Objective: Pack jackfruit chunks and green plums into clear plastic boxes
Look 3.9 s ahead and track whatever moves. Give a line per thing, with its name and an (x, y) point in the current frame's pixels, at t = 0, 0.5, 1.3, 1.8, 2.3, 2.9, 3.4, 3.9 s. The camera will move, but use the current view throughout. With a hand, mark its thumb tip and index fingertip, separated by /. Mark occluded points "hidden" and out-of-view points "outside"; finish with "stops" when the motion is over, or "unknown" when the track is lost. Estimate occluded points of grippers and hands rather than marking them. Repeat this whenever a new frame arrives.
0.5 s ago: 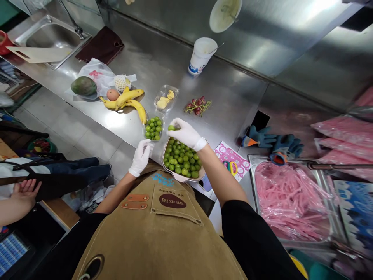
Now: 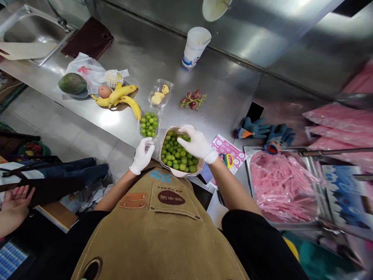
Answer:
left hand: (153, 146)/(152, 140) (164, 147)/(163, 138) (164, 146)/(163, 139) (142, 139)/(142, 140) (147, 139)/(146, 139) (162, 142)/(162, 140) (162, 141)/(162, 139) (142, 135)/(139, 134)
right hand: (178, 140)/(175, 132) (176, 166)/(175, 151) (178, 156)/(178, 152) (144, 129)/(147, 122) (176, 164)/(174, 147) (170, 156)/(173, 144) (169, 153)/(167, 148) (162, 125)/(159, 118)

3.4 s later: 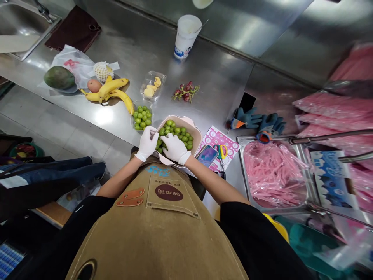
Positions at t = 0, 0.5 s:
left hand: (156, 134)/(156, 132) (136, 129)/(132, 128)
right hand: (164, 147)/(162, 141) (155, 118)/(152, 111)

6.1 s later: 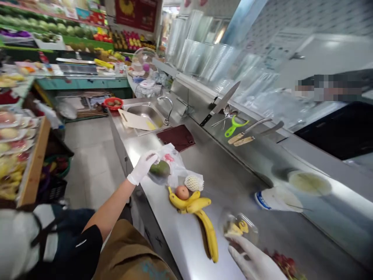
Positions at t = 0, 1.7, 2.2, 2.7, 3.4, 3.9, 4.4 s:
empty clear plastic box: hidden (204, 75) (195, 66) (198, 127) outside outside hidden
left hand: (160, 156)/(157, 160) (205, 66)/(203, 71) (192, 58)/(186, 67) (189, 110)/(178, 121) (182, 277)/(174, 273) outside unknown

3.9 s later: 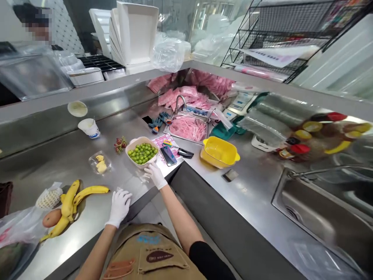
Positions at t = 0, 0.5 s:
left hand: (129, 200)/(132, 197) (177, 178)/(173, 179)
right hand: (147, 165)/(149, 163) (195, 185)/(192, 187)

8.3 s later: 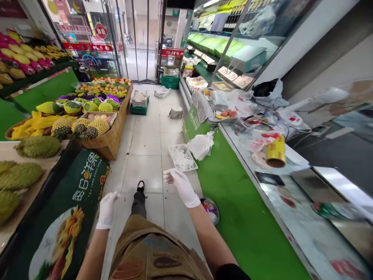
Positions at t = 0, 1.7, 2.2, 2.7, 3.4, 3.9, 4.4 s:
clear door curtain strip: (131, 43) (131, 43) (131, 43) (131, 43) (152, 37) hidden hidden
clear door curtain strip: (142, 43) (142, 43) (142, 43) (142, 43) (163, 38) (167, 44) (166, 43)
right hand: (170, 170)/(165, 173) (176, 70)/(175, 74) (169, 59)/(169, 62) (161, 50)/(161, 53) (158, 46)/(157, 48) (161, 45)/(161, 46) (161, 45)/(160, 47)

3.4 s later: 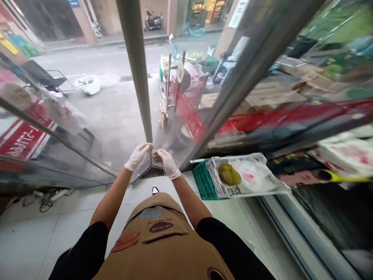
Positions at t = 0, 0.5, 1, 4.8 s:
clear door curtain strip: (178, 101) (183, 87) (175, 78) hidden
right hand: (152, 151)/(152, 155) (157, 94)/(157, 97) (152, 77)/(152, 83) (215, 100)/(214, 99)

